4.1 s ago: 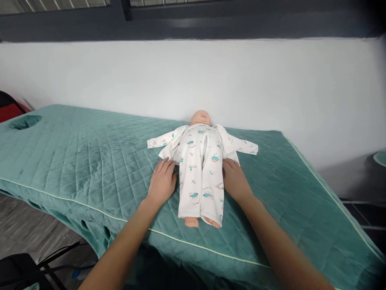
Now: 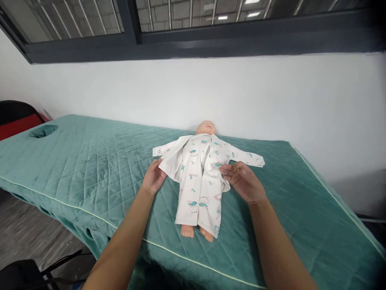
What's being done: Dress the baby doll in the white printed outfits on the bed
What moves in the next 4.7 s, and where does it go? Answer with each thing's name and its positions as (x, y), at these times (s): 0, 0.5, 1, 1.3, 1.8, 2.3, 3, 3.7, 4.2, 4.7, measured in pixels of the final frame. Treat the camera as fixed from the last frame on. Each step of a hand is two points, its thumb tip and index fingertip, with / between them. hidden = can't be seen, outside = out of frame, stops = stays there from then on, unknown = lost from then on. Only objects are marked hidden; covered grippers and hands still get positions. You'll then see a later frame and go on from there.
white printed baby shirt: (203, 152) (205, 155) (204, 155) (203, 159) (204, 162) stops
left hand: (163, 159)/(162, 159) (198, 170)/(200, 171) (192, 144)/(195, 144) (204, 130)/(207, 134) (204, 134)/(204, 137) (207, 133)/(208, 134) (208, 133)/(209, 132) (209, 134)/(209, 132) (207, 138)/(205, 130) (205, 140)/(207, 132)
right hand: (236, 170)/(233, 171) (233, 170)/(230, 168) (226, 153)/(225, 154) (209, 135)/(213, 138) (213, 133)/(214, 138) (210, 136)/(209, 137) (210, 135)/(208, 134) (207, 138)/(207, 137) stops

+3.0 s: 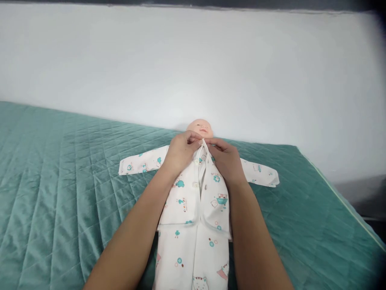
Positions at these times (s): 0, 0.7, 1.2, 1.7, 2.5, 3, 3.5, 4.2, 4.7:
left hand: (202, 141)/(205, 139) (204, 142)/(204, 138) (201, 148)/(198, 135) (199, 153)/(201, 138) (202, 147)/(204, 147) (201, 150)/(204, 153) (200, 143)/(200, 146) (195, 154)/(199, 154) (197, 168)/(196, 170)
right hand: (207, 144)/(202, 141) (201, 148)/(201, 147) (200, 150)/(202, 147) (200, 151)/(202, 148) (203, 150)/(203, 149) (208, 143)/(208, 153) (209, 143)/(208, 157) (215, 161)/(214, 159) (209, 168)/(209, 167)

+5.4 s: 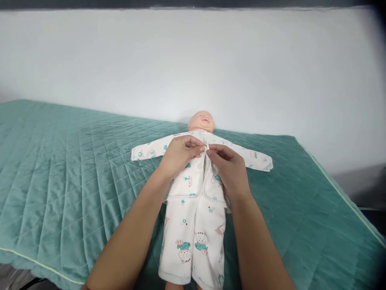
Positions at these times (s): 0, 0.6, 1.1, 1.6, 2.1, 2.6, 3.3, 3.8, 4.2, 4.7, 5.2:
left hand: (208, 148)/(205, 147) (210, 149)/(203, 150) (206, 149)/(205, 144) (198, 150)/(203, 145) (199, 140)/(205, 132) (198, 140)/(204, 134) (199, 140)/(204, 133) (199, 140)/(204, 132) (199, 140)/(206, 136) (198, 140)/(203, 132) (198, 140)/(203, 133)
right hand: (207, 150)/(207, 148) (200, 157)/(205, 149) (201, 157)/(203, 148) (206, 153)/(206, 149) (208, 149)/(208, 140) (204, 142)/(200, 137) (206, 142)/(200, 137) (208, 143)/(206, 136) (209, 142)/(205, 136) (208, 142)/(202, 134) (209, 143)/(207, 136)

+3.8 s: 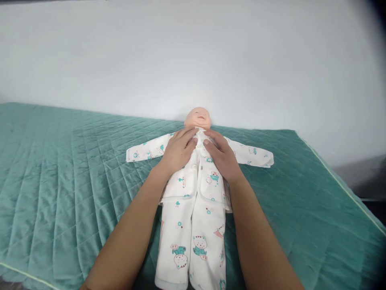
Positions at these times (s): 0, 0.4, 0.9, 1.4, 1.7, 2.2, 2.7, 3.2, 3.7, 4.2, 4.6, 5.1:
left hand: (196, 138)/(201, 129) (195, 138)/(203, 133) (195, 138)/(200, 130) (194, 138)/(199, 130) (187, 142)/(191, 140) (196, 166)/(197, 167) (199, 166)/(196, 167) (198, 166)/(197, 166) (199, 167)/(194, 164) (200, 166)/(195, 162) (200, 167)/(199, 160) (198, 167)/(200, 159)
right hand: (205, 141)/(203, 133) (206, 140)/(202, 133) (205, 139)/(199, 131) (206, 140)/(204, 133) (213, 148)/(211, 145) (199, 170)/(207, 177) (200, 163)/(202, 167) (201, 166)/(201, 165) (200, 168)/(201, 163) (198, 171)/(197, 163) (196, 174)/(195, 164) (196, 177)/(193, 165)

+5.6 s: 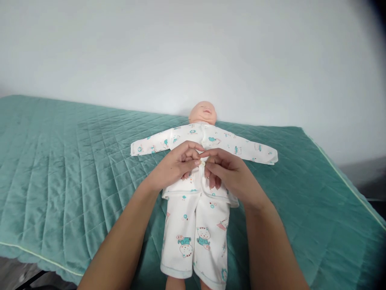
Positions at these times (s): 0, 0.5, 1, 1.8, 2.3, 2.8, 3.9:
left hand: (204, 161)/(205, 152) (199, 170)/(207, 152) (202, 164)/(200, 160) (201, 164)/(201, 163) (175, 145)/(179, 139) (152, 160)/(152, 147) (132, 150)/(137, 140)
right hand: (206, 163)/(199, 157) (206, 161)/(201, 158) (216, 151)/(213, 150) (219, 149)/(214, 148) (213, 154)/(213, 139) (226, 196)/(235, 172) (269, 173)/(269, 164)

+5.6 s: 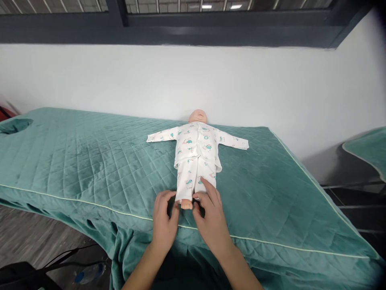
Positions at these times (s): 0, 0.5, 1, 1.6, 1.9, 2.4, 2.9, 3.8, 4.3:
left hand: (176, 202)/(178, 194) (179, 199)/(184, 196) (197, 197)/(199, 193) (199, 204)/(203, 201) (185, 173)/(186, 163) (179, 165)/(182, 161) (178, 164)/(181, 161) (177, 164)/(180, 162) (176, 166)/(179, 162)
right hand: (198, 201)/(192, 199) (211, 208)/(209, 196) (212, 202)/(212, 201) (216, 208)/(215, 206) (224, 194)/(223, 185) (203, 157)/(202, 152) (201, 157)/(197, 158) (204, 162)/(199, 160) (218, 172)/(217, 167)

